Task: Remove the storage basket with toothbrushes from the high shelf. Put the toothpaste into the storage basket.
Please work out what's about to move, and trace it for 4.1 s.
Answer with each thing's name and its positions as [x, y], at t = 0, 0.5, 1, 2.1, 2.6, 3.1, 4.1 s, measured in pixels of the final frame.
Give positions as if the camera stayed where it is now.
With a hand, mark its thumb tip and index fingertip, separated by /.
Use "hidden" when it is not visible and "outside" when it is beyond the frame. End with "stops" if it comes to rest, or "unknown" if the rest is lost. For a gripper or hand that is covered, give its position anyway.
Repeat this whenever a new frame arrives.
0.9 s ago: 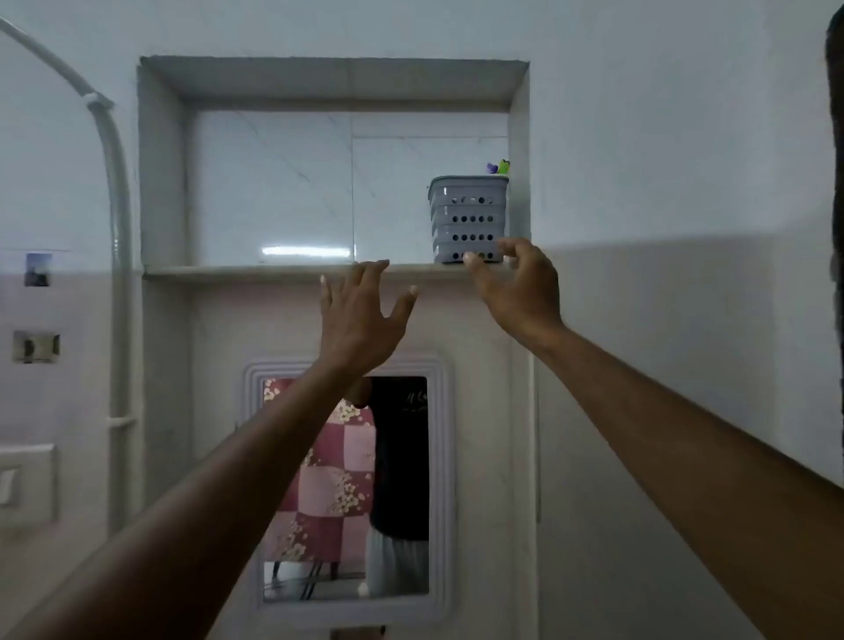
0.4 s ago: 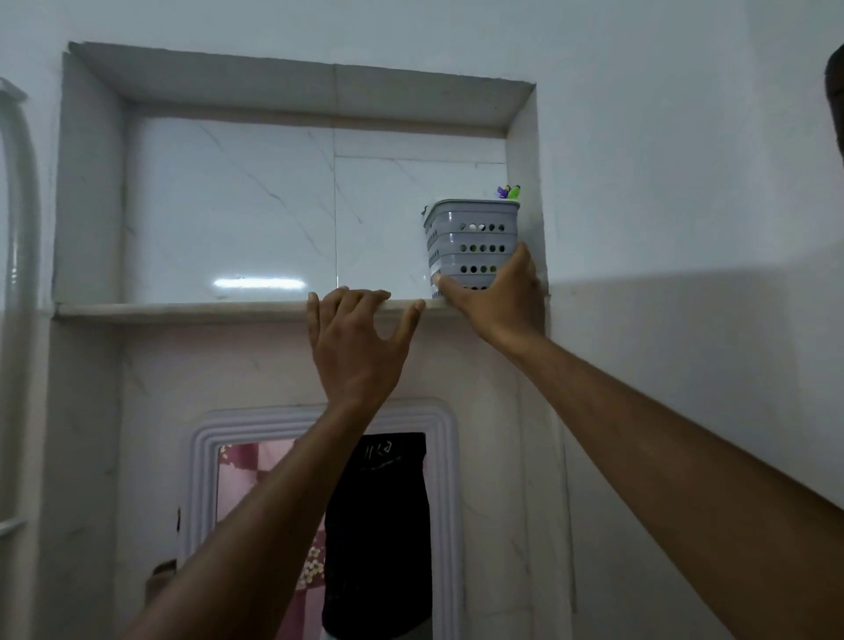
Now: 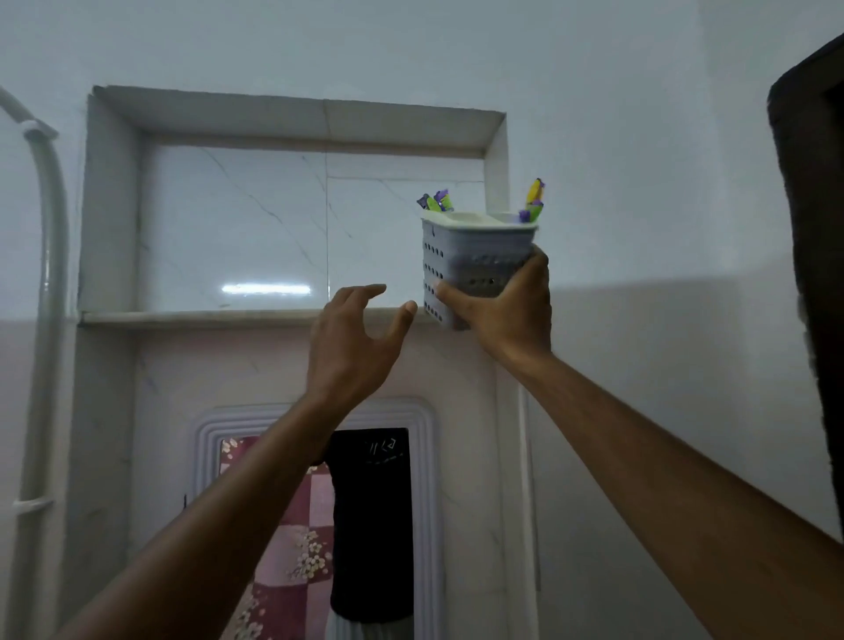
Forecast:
gray storage basket with toothbrushes: [477, 267] [534, 470] outside outside outside outside outside
left hand: [409, 302]/[381, 283] [434, 483]/[402, 446] outside outside outside outside outside
right hand: [433, 285]/[516, 249] [486, 502]/[568, 425] outside outside outside outside outside

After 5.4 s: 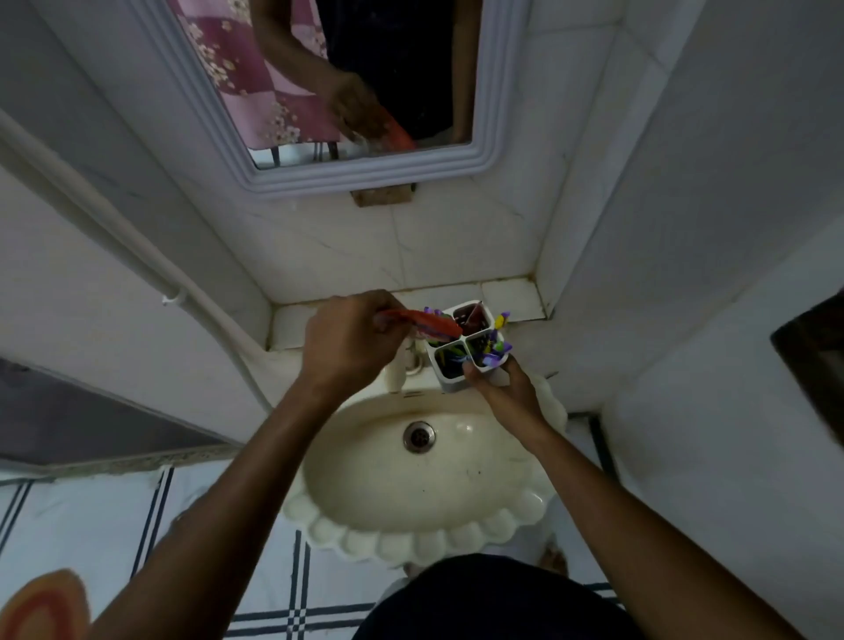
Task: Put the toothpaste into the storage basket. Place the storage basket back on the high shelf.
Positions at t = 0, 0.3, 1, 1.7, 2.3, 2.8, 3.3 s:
gray storage basket with toothbrushes: [467, 347] [471, 349] [473, 348] [478, 356] [703, 52] hidden hidden
flattened orange-red toothpaste tube: [421, 322] [455, 354] [461, 360] [462, 333] outside hidden hidden
left hand: [407, 323]/[401, 318] [443, 343]/[441, 319] [451, 328]/[446, 319] [416, 329]/[398, 301] [476, 88]/outside unknown
right hand: [465, 361]/[480, 345] [471, 359]/[482, 343] [454, 382]/[505, 338] [446, 377]/[508, 327] [654, 3]/outside unknown

